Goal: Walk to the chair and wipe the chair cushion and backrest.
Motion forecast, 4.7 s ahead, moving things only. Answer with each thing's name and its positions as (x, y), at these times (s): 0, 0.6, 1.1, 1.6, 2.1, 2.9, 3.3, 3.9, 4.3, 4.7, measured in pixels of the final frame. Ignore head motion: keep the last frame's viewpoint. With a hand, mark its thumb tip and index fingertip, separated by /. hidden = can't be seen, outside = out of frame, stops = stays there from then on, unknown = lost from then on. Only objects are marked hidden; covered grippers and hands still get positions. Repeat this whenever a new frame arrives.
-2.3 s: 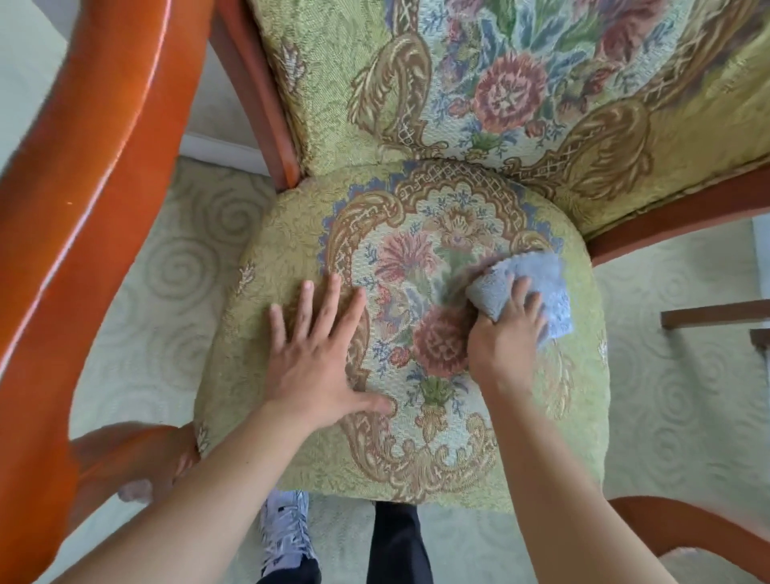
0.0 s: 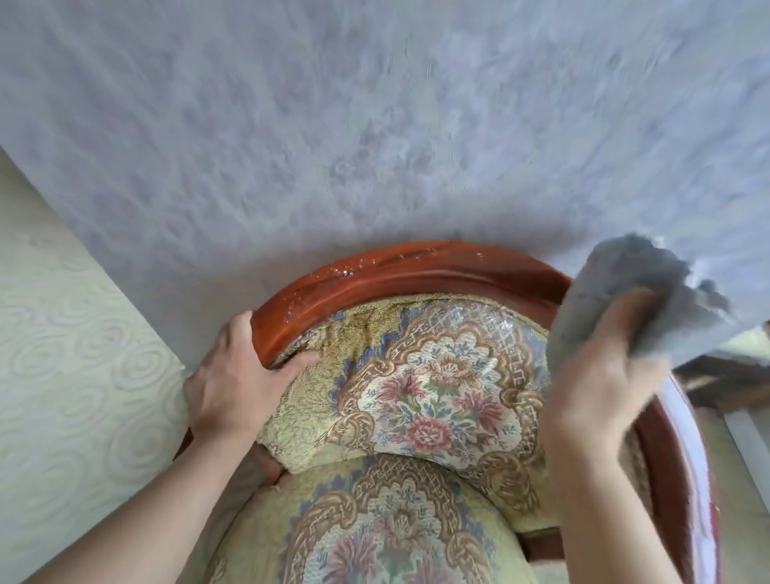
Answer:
grey cleaning rag: (628, 301) (410, 262) (300, 291) (443, 260) (367, 279) (412, 262) (495, 269) (600, 316) outside (671, 415)
left hand: (321, 348)/(253, 318) (320, 351)/(252, 326) (280, 346)/(262, 322) (320, 352)/(252, 326) (317, 351)/(252, 325) (322, 353)/(250, 324) (351, 339)/(269, 281) (543, 320)/(509, 251) (621, 363)/(588, 295) (612, 357)/(582, 292)
right hand: (640, 311)/(590, 303) (368, 315)/(381, 241) (289, 351)/(274, 283) (406, 304)/(429, 234) (351, 333)/(351, 265) (397, 307)/(406, 245) (457, 320)/(488, 246) (565, 353)/(559, 301) outside (621, 432)/(686, 384)

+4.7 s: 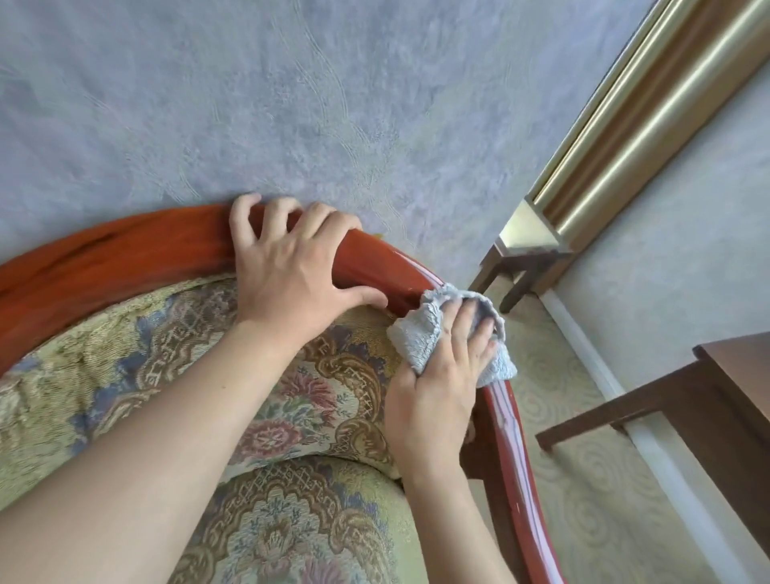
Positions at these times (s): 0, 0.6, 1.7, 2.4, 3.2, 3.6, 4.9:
grey cleaning rag: (451, 331) (492, 423) (389, 288) (420, 300) (329, 321) (197, 330) (225, 319)
left hand: (391, 292)/(349, 233) (391, 291)/(348, 232) (352, 290)/(332, 197) (50, 322)/outside (107, 376)/outside (105, 383)/outside (100, 381)/outside
right hand: (414, 366)/(459, 296) (469, 469)/(500, 415) (400, 331)/(383, 260) (416, 338)/(430, 269) (281, 356)/(314, 288) (144, 399)/(166, 304) (164, 371)/(204, 287)

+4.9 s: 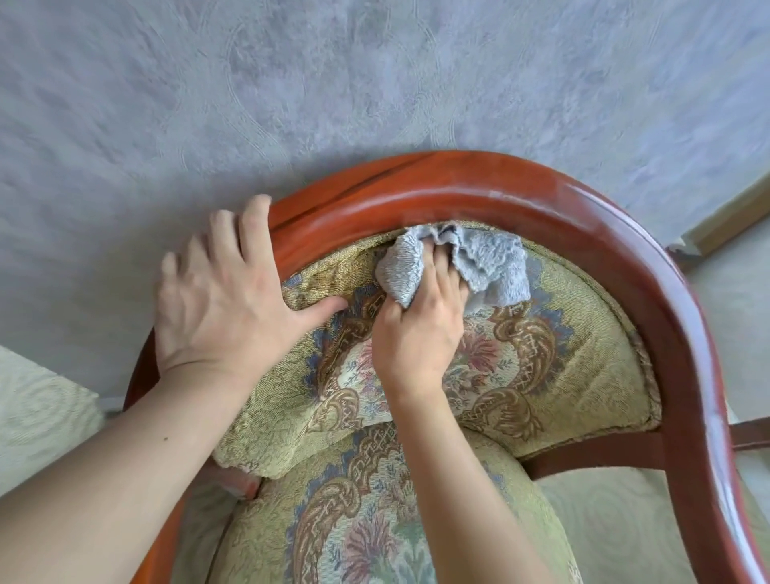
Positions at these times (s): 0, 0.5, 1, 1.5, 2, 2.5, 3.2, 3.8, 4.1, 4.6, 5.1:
grey cleaning rag: (455, 265) (493, 264) (528, 263) (423, 278) (626, 346) (441, 271) (559, 287) (533, 287) (403, 276) (420, 269) (431, 267)

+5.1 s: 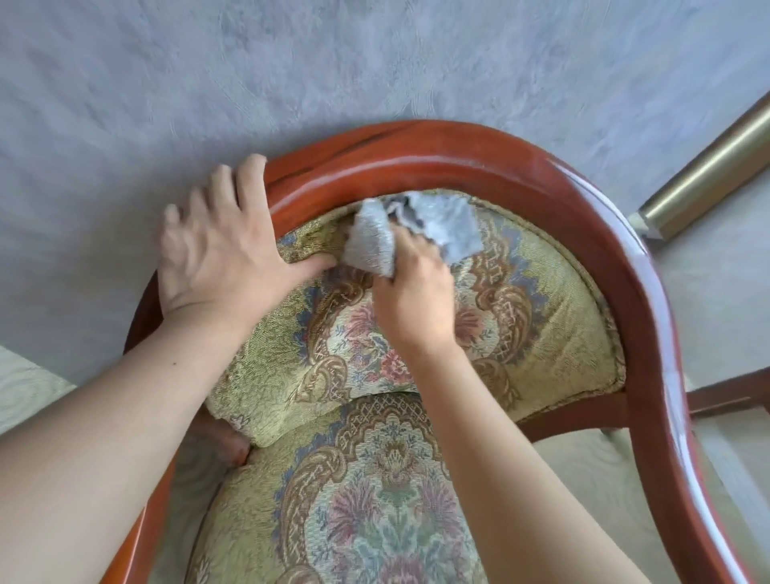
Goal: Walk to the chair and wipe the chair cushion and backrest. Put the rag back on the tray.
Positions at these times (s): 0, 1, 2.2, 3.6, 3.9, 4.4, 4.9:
grey cleaning rag: (413, 231) outside hidden hidden hidden outside outside
left hand: (331, 261)/(242, 167) outside unknown
right hand: (398, 272)/(388, 225) outside unknown

